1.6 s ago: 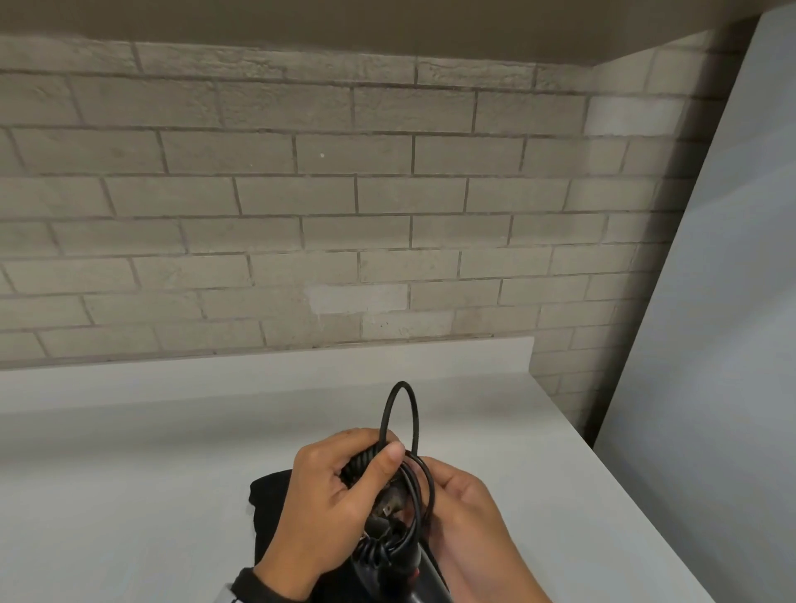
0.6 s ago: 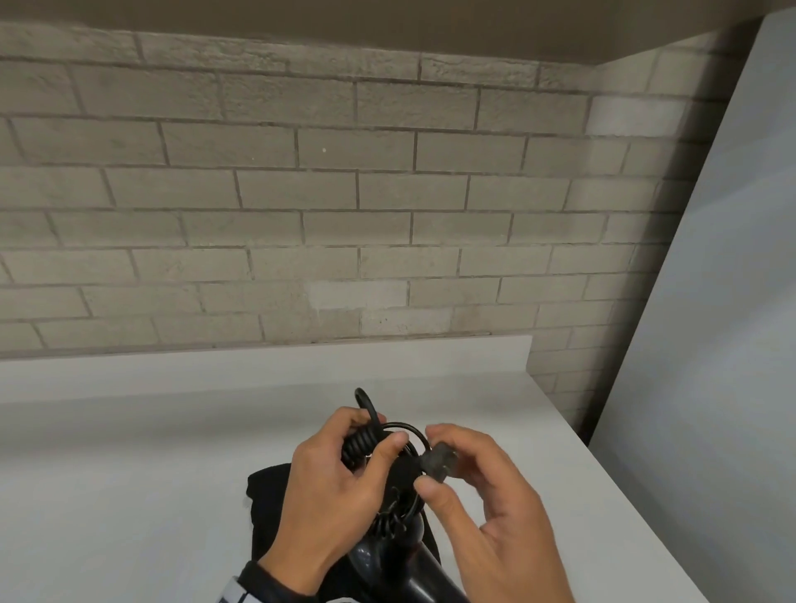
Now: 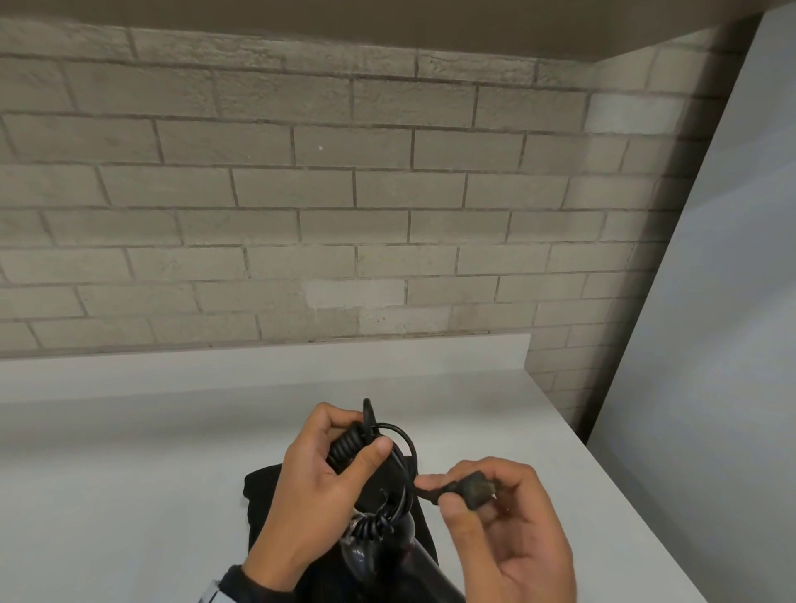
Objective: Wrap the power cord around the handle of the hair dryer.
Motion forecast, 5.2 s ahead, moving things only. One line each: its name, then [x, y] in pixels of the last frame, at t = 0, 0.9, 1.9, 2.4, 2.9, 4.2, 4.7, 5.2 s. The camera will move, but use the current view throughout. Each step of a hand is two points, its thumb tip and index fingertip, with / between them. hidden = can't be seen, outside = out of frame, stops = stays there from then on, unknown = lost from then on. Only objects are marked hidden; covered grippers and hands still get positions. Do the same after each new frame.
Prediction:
black hair dryer: [392, 559] [398, 568] [403, 581] [409, 584] [413, 583] [413, 577] [400, 587] [405, 575]
black coiled power cord: [379, 479] [390, 488] [397, 486] [398, 509] [400, 510] [395, 475] [388, 485] [392, 492]
left hand: [386, 449]/[371, 425] [403, 452]/[399, 449] [422, 498]/[416, 440] [415, 483]/[417, 450] [415, 478]/[418, 449] [412, 468]/[399, 444] [411, 467]/[391, 431] [408, 461]/[406, 403]
right hand: [419, 508]/[452, 490] [538, 447]/[514, 428] [554, 352]/[537, 366] [494, 396]/[483, 389] [427, 458]/[418, 459] [409, 492]/[394, 459] [379, 555]/[380, 504] [432, 514]/[432, 480]

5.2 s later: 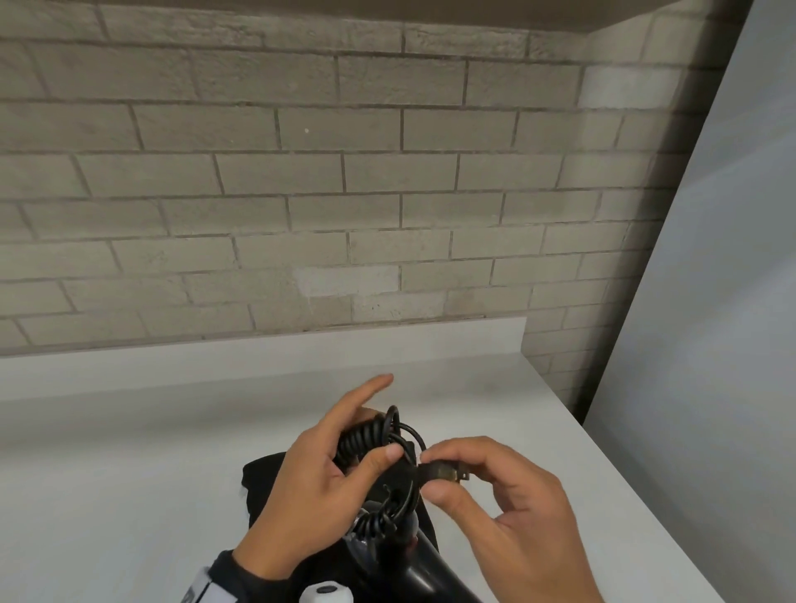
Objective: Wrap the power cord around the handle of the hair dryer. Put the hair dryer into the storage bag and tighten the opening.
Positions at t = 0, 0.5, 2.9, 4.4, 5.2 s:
black hair dryer: [400, 559] [403, 565] [424, 467] [494, 458] [582, 486]
black coiled power cord: [386, 479] [397, 479] [457, 573] outside outside
black drawstring storage bag: [265, 491] [265, 491] [265, 491] [265, 491] [339, 528]
left hand: [402, 447]/[399, 389] [432, 512]/[421, 460] [412, 550]/[446, 503] [465, 581]/[476, 537] outside/[402, 599]
right hand: [425, 500]/[426, 465] [484, 385]/[456, 408] [410, 509]/[406, 471] [441, 506]/[445, 527] [575, 584]/[557, 543]

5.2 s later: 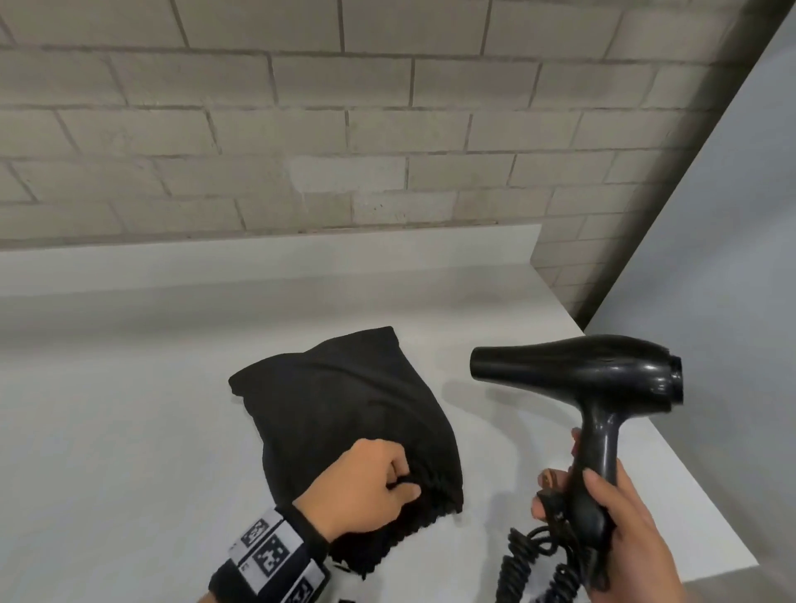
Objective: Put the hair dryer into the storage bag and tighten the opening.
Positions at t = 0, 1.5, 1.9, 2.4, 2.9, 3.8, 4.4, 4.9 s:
black hair dryer: [599, 392] [449, 475] [502, 520] hidden hidden hidden hidden hidden
black coiled power cord: [537, 559] hidden [478, 548] [427, 522] [425, 497] [427, 494] hidden hidden
black drawstring storage bag: [348, 429] [376, 404] [430, 396] [435, 400] [443, 387] [425, 377] [431, 388] [416, 383]
left hand: [421, 489]/[405, 485] [500, 344]/[476, 354] [516, 488]/[500, 483] [425, 474]/[399, 431] [384, 476]/[432, 457] [390, 453]/[388, 474] [411, 506]/[414, 542] [366, 491]/[397, 495]
right hand: [580, 478]/[566, 443] [442, 502]/[423, 454] [454, 458]/[435, 473] [452, 466]/[419, 449] [460, 437]/[459, 431] [444, 450]/[461, 417] [468, 440]/[465, 433] [398, 460]/[397, 442]

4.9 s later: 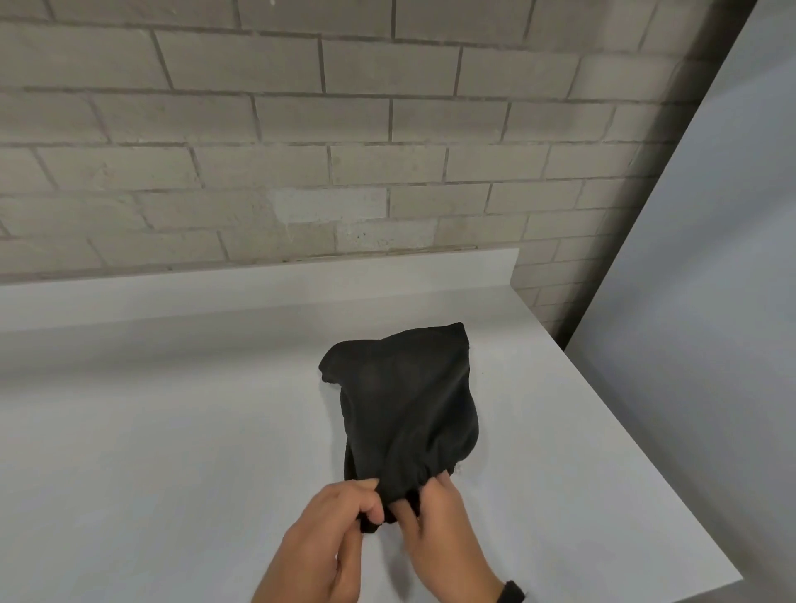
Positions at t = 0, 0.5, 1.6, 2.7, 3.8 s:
black drawstring storage bag: [404, 416] [398, 438] [407, 446] [394, 433] [256, 362]
left hand: [357, 528]/[388, 530] [386, 577]/[366, 527] [334, 567]/[337, 541] [375, 453]/[328, 431] [253, 394]/[238, 371]
right hand: [388, 492]/[387, 473] [410, 530]/[400, 519] [501, 524]/[494, 527] [420, 444]/[441, 438] [255, 363]/[254, 360]

